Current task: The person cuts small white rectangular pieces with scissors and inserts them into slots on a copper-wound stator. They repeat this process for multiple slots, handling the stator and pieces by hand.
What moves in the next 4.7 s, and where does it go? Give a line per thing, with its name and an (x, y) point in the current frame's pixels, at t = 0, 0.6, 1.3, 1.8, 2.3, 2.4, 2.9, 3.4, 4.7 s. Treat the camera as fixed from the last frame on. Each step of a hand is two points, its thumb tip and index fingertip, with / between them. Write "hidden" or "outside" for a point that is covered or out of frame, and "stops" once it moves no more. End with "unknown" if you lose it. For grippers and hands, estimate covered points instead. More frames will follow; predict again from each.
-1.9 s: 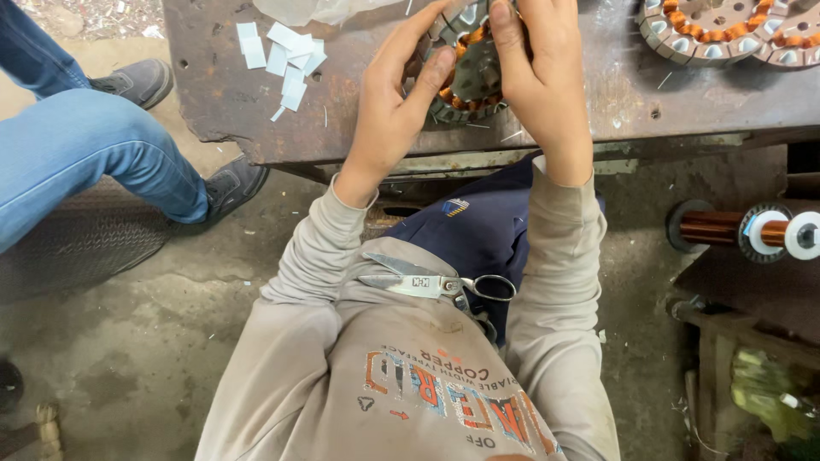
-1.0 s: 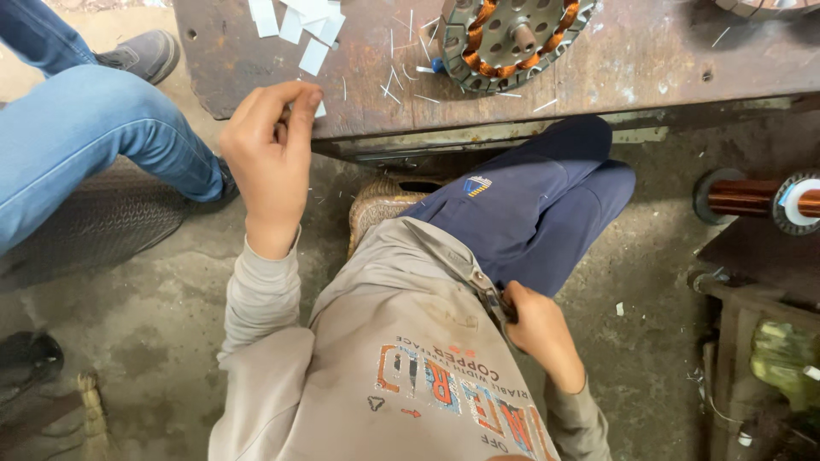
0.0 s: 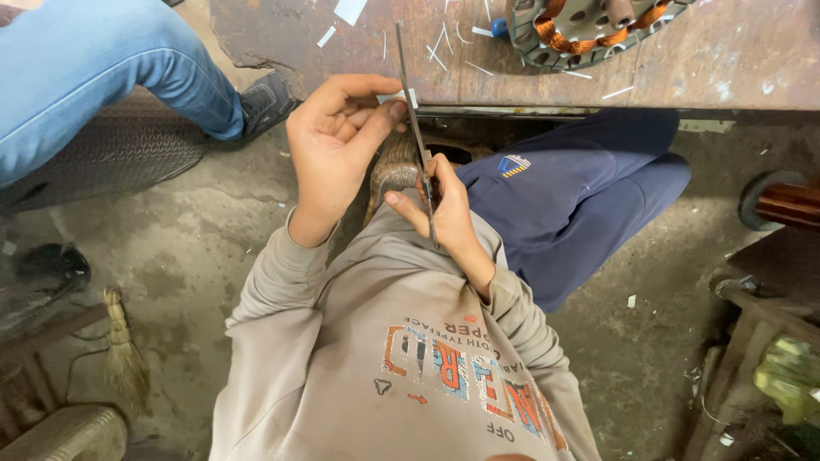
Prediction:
large metal scissors: (422, 154) (421, 160) (424, 165) (424, 171) (431, 178) stops
small white rectangular piece: (400, 99) (402, 108) (403, 113) (395, 102) (392, 100) (385, 87) (401, 48) (411, 73) (383, 67)
left hand: (393, 111)/(391, 86) (397, 121)/(393, 96) (401, 123)/(396, 102) (396, 114)/(388, 91) (406, 111)/(394, 83) (402, 99)/(392, 72) (403, 58)/(394, 31) (403, 75)/(396, 53) (400, 77)/(377, 47)
right hand: (388, 198)/(429, 188) (409, 189)/(427, 191) (402, 189)/(428, 192) (407, 189)/(438, 203) (398, 201)/(424, 202) (398, 203)/(422, 202) (401, 215)/(417, 206) (403, 208)/(422, 211) (396, 216)/(417, 204)

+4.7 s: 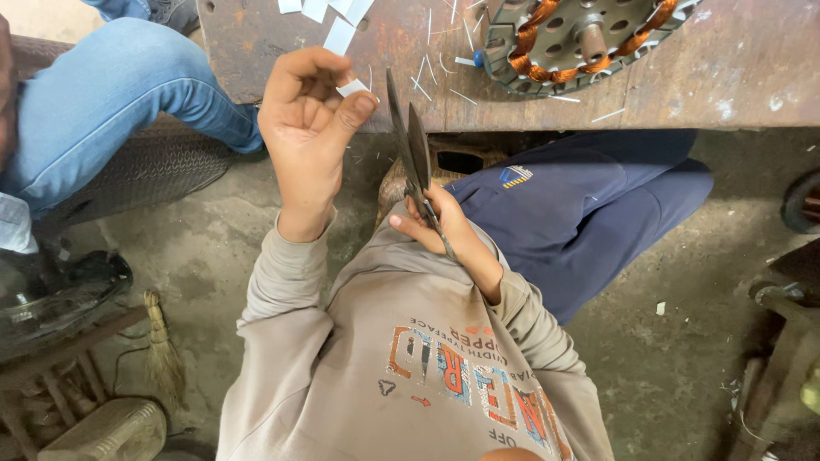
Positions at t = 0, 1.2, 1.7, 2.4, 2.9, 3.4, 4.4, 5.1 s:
large metal scissors: (418, 192) (416, 190) (414, 190) (418, 204) (415, 201) (414, 194) (411, 187) (419, 175)
small white rectangular piece: (352, 88) (357, 88) (380, 84) (385, 97) (389, 97) (391, 92) (359, 89) (385, 118)
left hand: (370, 97)/(345, 71) (370, 92)/(363, 79) (381, 85)/(374, 61) (374, 98)/(365, 77) (378, 97)/(370, 82) (377, 95)/(372, 81) (362, 89)/(358, 64) (380, 122)/(374, 106)
right hand: (392, 223)/(413, 211) (391, 222)/(413, 215) (391, 223)/(413, 219) (394, 224)/(417, 225) (392, 223)/(414, 219) (392, 218)/(411, 210) (389, 222)/(403, 202) (388, 199)/(423, 199)

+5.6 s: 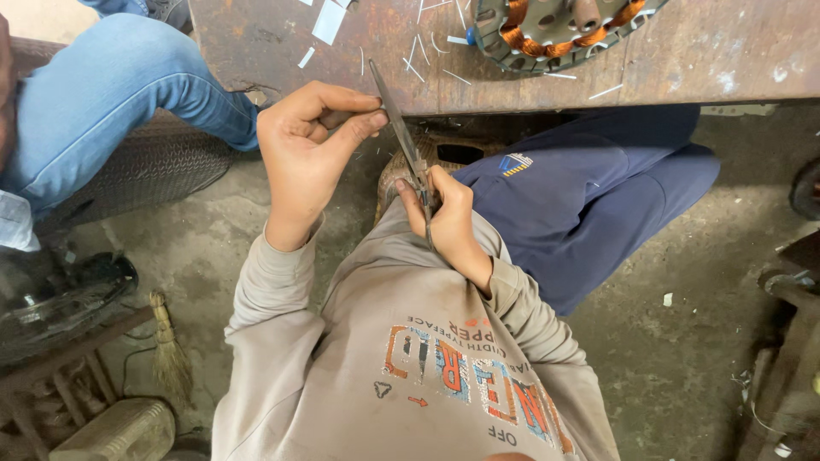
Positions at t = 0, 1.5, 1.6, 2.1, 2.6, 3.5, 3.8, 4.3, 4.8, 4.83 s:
copper-wound stator: (571, 13) (571, 13) (571, 13) (571, 13) (571, 13) (571, 13) outside outside outside outside
large metal scissors: (418, 173) (488, 253) stops
small white rectangular piece: (382, 109) (545, 204) (544, 206) (561, 216) (528, 206) outside outside outside outside outside
left hand: (375, 119)/(368, 104) (523, 208)/(534, 193) (525, 206)/(533, 191) (546, 211)/(557, 200) (520, 209)/(503, 204) (457, 15)/outside (478, 11)/outside outside outside outside
right hand: (400, 184)/(428, 198) (548, 219)/(556, 209) (550, 217)/(561, 209) (566, 224)/(572, 219) (542, 210)/(545, 204) outside outside outside outside outside

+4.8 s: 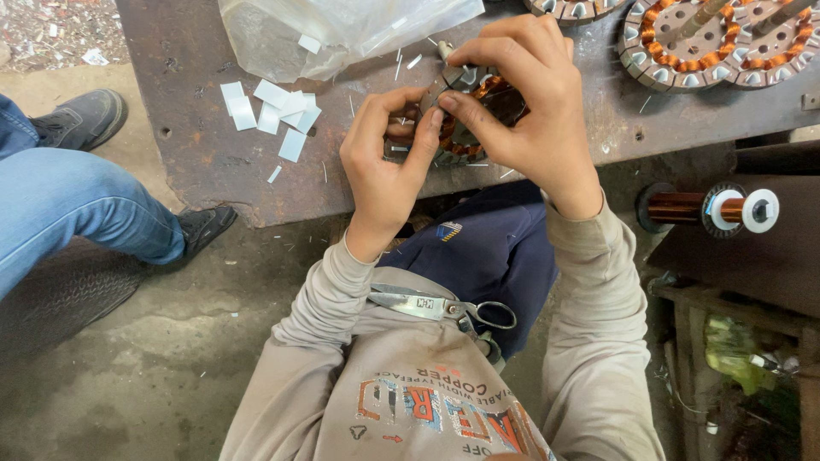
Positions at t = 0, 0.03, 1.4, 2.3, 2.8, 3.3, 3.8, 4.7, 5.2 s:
copper-wound stator: (477, 109) (477, 110) (489, 148) stops
large metal scissors: (452, 309) (452, 309) (449, 299) (382, 258) (382, 254) (388, 258) (388, 263) (388, 279) (387, 281)
small white rectangular piece: (292, 145) (292, 145) (331, 195) (355, 224) (353, 222) (341, 200) (334, 183) (355, 195) (356, 200)
left hand: (436, 116)/(422, 96) (435, 115)/(422, 94) (351, 250)/(330, 232) (352, 235)/(348, 222) (360, 239)/(348, 228) (367, 221)/(352, 201) (353, 202)/(337, 176) (357, 199)/(352, 191) (357, 199)/(350, 190)
right hand: (451, 104)/(464, 70) (450, 104)/(463, 70) (460, 345)/(480, 335) (370, 284)/(400, 275) (374, 276)/(406, 277) (377, 290)/(399, 283) (378, 299)/(393, 287) (371, 291)/(389, 293) (372, 298)/(389, 296)

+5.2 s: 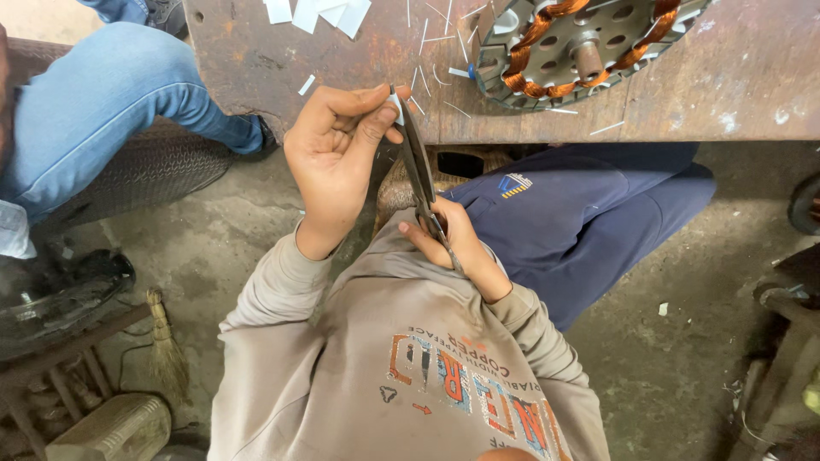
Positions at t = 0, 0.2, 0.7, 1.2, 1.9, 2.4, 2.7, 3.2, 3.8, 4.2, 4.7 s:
small white rectangular piece: (396, 110) (398, 114) (404, 122) (403, 123) (400, 128) (362, 120) (375, 126) (349, 87) (386, 94) (392, 95) (400, 112)
left hand: (386, 109)/(378, 96) (384, 113)/(379, 100) (391, 120)/(389, 115) (392, 119)/(389, 113) (390, 124)/(381, 120) (370, 121)/(368, 104) (391, 129)/(367, 121) (364, 98)/(349, 72) (381, 90)/(372, 72) (390, 94)/(382, 70) (386, 110)/(386, 93)

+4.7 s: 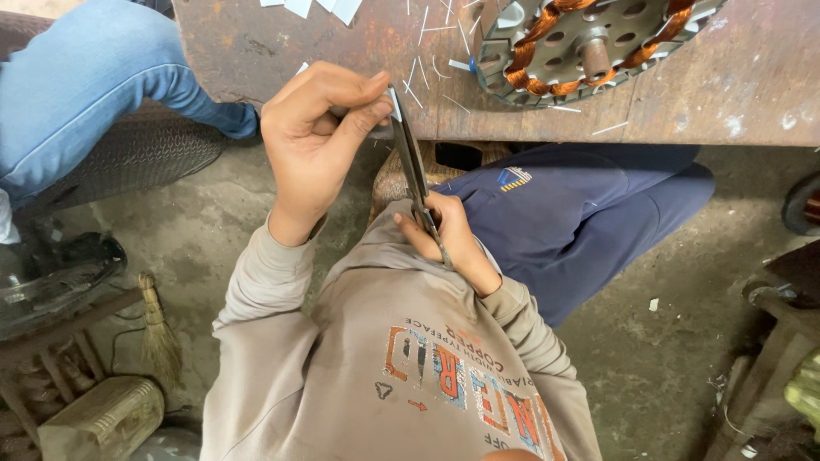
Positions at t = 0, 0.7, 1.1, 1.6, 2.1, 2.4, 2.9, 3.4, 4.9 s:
copper-wound stator: (592, 42) (592, 42) (592, 42) (592, 42) (592, 42) (592, 42) (607, 0) (632, 10) (673, 87)
large metal scissors: (422, 207) (493, 266) (483, 270) stops
small white rectangular piece: (393, 104) (384, 125) (529, 218) (541, 233) (524, 226) (487, 217) (490, 61) hidden (690, 112)
left hand: (380, 101)/(379, 83) (374, 138)/(364, 119) (503, 226)/(513, 205) (520, 237)/(528, 220) (514, 231)/(501, 226) (472, 204)/(457, 194) (492, 90)/(486, 10) (547, 58)/outside (629, 134)/(694, 45)
right hand: (398, 217)/(418, 224) (515, 308)/(530, 288) (524, 249)/(531, 232) (544, 244)/(554, 235) (531, 234)/(538, 230) (489, 243)/(496, 222) (493, 84)/(496, 71) (620, 24)/(627, 9) (638, 119)/(689, 127)

